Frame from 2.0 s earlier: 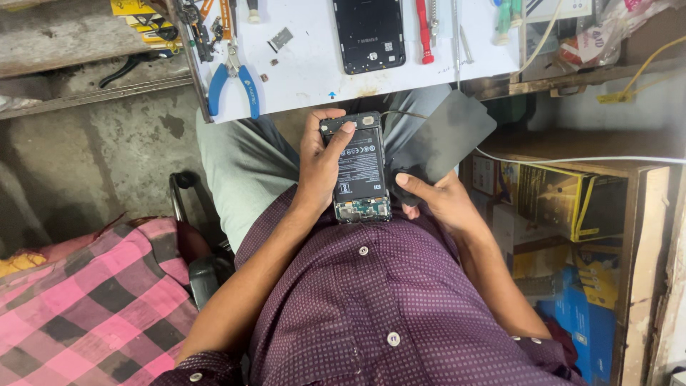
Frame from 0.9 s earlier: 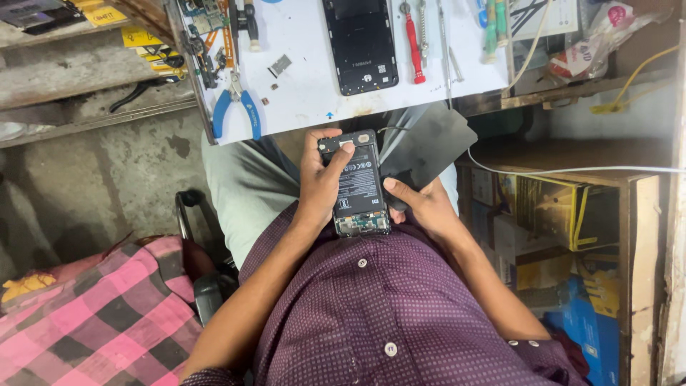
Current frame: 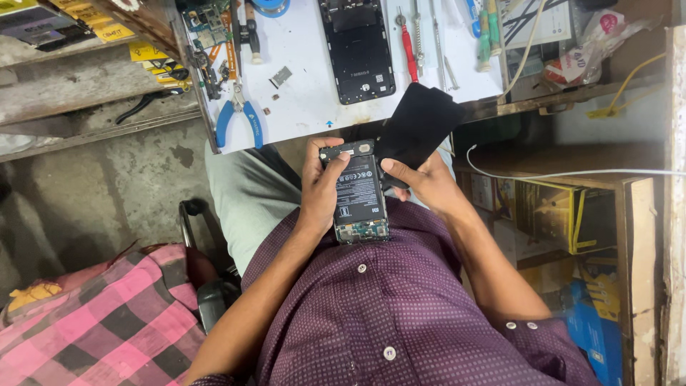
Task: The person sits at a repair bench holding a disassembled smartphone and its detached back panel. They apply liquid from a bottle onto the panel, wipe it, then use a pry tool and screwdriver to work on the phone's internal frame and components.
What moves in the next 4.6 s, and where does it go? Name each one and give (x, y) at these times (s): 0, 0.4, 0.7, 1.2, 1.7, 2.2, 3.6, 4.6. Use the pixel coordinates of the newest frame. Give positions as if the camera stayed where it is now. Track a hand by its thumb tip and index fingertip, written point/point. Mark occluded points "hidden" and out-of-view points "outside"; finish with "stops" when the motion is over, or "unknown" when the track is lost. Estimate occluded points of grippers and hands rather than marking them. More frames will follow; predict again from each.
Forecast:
opened smartphone with exposed battery: (357, 191) (357, 192) (358, 192) (337, 181) (330, 180) (332, 175) (403, 192) (395, 196)
flat black phone panel: (418, 129) (423, 146) (424, 157) (415, 85) (321, 49) (313, 60) stops
thin metal pry tool: (439, 58) (439, 58) (439, 58) (439, 58) (439, 58) (439, 58) (462, 138) (492, 162)
left hand: (346, 155)/(341, 144) (341, 156)/(340, 146) (343, 158)/(343, 148) (304, 144)/(303, 136) (293, 144)/(291, 134) (294, 136)/(293, 128) (391, 163)/(401, 149) (403, 155)/(397, 151)
right hand: (384, 162)/(388, 162) (387, 169)/(391, 169) (391, 169)/(391, 169) (396, 130)/(405, 117) (307, 91)/(331, 74) (448, 110)/(468, 101) (440, 187)/(439, 185) (436, 184)/(448, 175)

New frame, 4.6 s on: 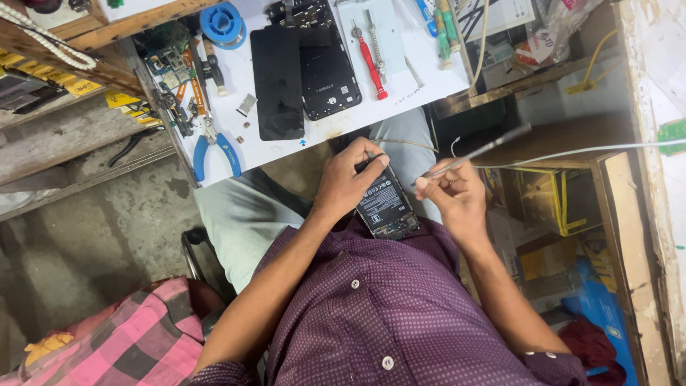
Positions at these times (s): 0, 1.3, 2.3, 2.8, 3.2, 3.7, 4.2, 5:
thin metal pry tool: (472, 154) (453, 195) (446, 189) (442, 176) (439, 181) (437, 177) (441, 192) (440, 187)
left hand: (385, 160)/(379, 156) (374, 158)/(369, 160) (372, 159)/(370, 162) (376, 162)/(370, 159) (379, 168)/(369, 163) (375, 172)/(366, 163) (378, 169)/(364, 158) (378, 170)/(370, 161)
right hand: (423, 183)/(434, 172) (405, 184)/(400, 175) (401, 181)/(395, 172) (406, 175)/(402, 167) (403, 179)/(401, 172) (402, 178)/(398, 173) (400, 188)/(398, 181) (406, 186)/(404, 180)

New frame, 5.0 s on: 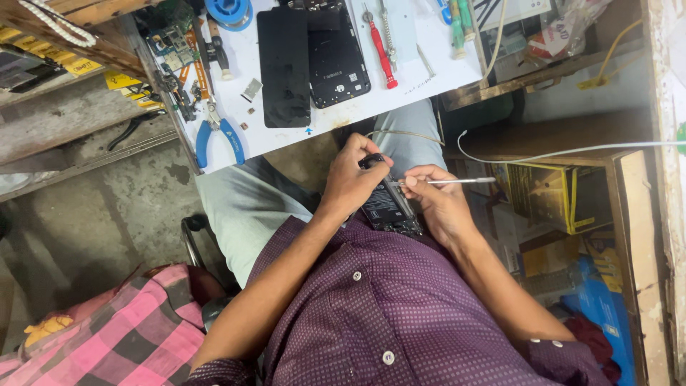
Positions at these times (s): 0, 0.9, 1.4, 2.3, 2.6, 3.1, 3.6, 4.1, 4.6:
opened smartphone with exposed battery: (387, 200) (378, 199) (377, 199) (374, 195) (376, 191) (393, 176) (369, 96) (348, 81) (342, 79)
thin metal pry tool: (446, 181) (436, 210) (422, 214) (415, 220) (415, 221) (439, 203) (418, 137) (392, 129) (380, 127)
left hand: (383, 162)/(375, 152) (367, 162)/(371, 159) (368, 165)/(375, 160) (362, 171)/(365, 154) (365, 173)/(361, 153) (385, 144)/(378, 124) (356, 64)/(338, 31) (342, 74)/(305, 27) (331, 73)/(312, 47)
right hand: (411, 179)/(409, 173) (405, 190)/(392, 186) (391, 201)/(388, 182) (390, 200)/(387, 182) (394, 197)/(392, 179) (414, 176)/(411, 156) (396, 109)/(395, 86) (369, 96)/(366, 73) (359, 98)/(357, 74)

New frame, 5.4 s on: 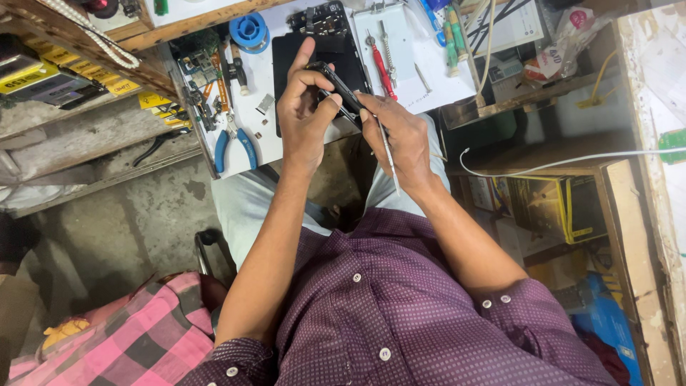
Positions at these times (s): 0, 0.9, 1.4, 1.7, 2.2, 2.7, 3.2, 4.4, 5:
opened smartphone with exposed battery: (345, 99) (321, 96) (321, 97) (321, 96) (322, 96) (323, 91) (314, 84) (319, 98) (318, 99)
thin metal pry tool: (385, 143) (444, 127) (388, 149) (396, 134) (384, 112) (355, 83) (402, 147) (374, 146) (374, 145)
left hand: (337, 98)/(331, 88) (300, 92)/(294, 82) (305, 93)/(298, 84) (308, 94)/(304, 83) (312, 95)/(309, 83) (318, 91)/(315, 80) (290, 79)/(283, 67) (298, 102)/(297, 87) (296, 107)/(298, 87)
right hand: (364, 114)/(361, 95) (409, 95)/(398, 75) (346, 127)/(349, 118) (349, 123)/(351, 115) (353, 118)/(358, 114) (347, 113)/(362, 116) (407, 100)/(402, 126) (358, 126)/(362, 113) (360, 125)/(362, 113)

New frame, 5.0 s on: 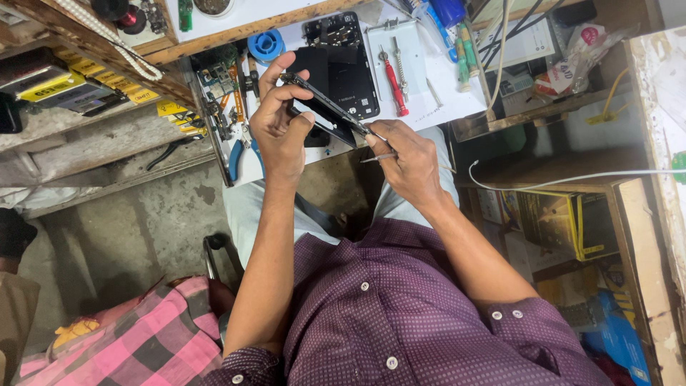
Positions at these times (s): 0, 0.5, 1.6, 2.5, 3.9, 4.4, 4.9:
opened smartphone with exposed battery: (330, 112) (341, 104) (377, 148) (405, 198) (386, 207) (345, 144) (342, 149)
thin metal pry tool: (384, 157) (398, 142) (438, 135) (428, 141) (443, 210) (402, 158) (381, 160)
left hand: (309, 118)/(311, 99) (324, 102)/(318, 86) (355, 143)/(359, 131) (395, 184)/(376, 142) (361, 179)/(371, 174) (295, 137)/(337, 101) (282, 146)/(332, 106)
right hand: (370, 137)/(372, 126) (383, 129)/(384, 118) (404, 75)/(396, 81) (416, 165)/(413, 168) (424, 217)/(415, 209) (373, 180)/(385, 141) (354, 191)/(383, 137)

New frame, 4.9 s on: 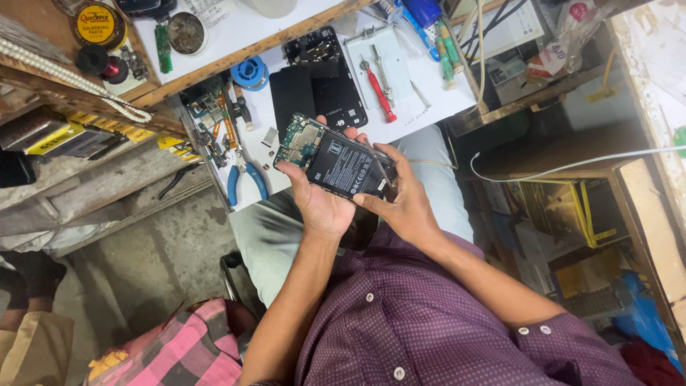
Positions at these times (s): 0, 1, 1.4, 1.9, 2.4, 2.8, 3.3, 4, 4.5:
opened smartphone with exposed battery: (337, 161) (329, 163) (336, 154) (344, 155) (348, 161) (351, 163) (351, 162) (350, 163) (345, 162)
thin metal pry tool: (377, 166) (370, 235) (371, 223) (365, 200) (379, 197) (384, 194) (387, 194) (391, 192) (374, 200)
left hand: (277, 166)/(322, 119) (310, 164)/(313, 127) (353, 178)/(318, 124) (366, 180)/(332, 126) (369, 183)/(335, 125) (369, 184)/(337, 124) (368, 186)/(335, 124) (364, 188)/(335, 124) (357, 185)/(312, 127)
right hand: (354, 200)/(377, 143) (368, 190)/(367, 179) (378, 180)/(374, 163) (380, 180)/(374, 156) (387, 173)/(384, 156) (391, 174)/(387, 154) (392, 174)/(388, 157) (389, 174)/(389, 158) (378, 180)/(371, 156)

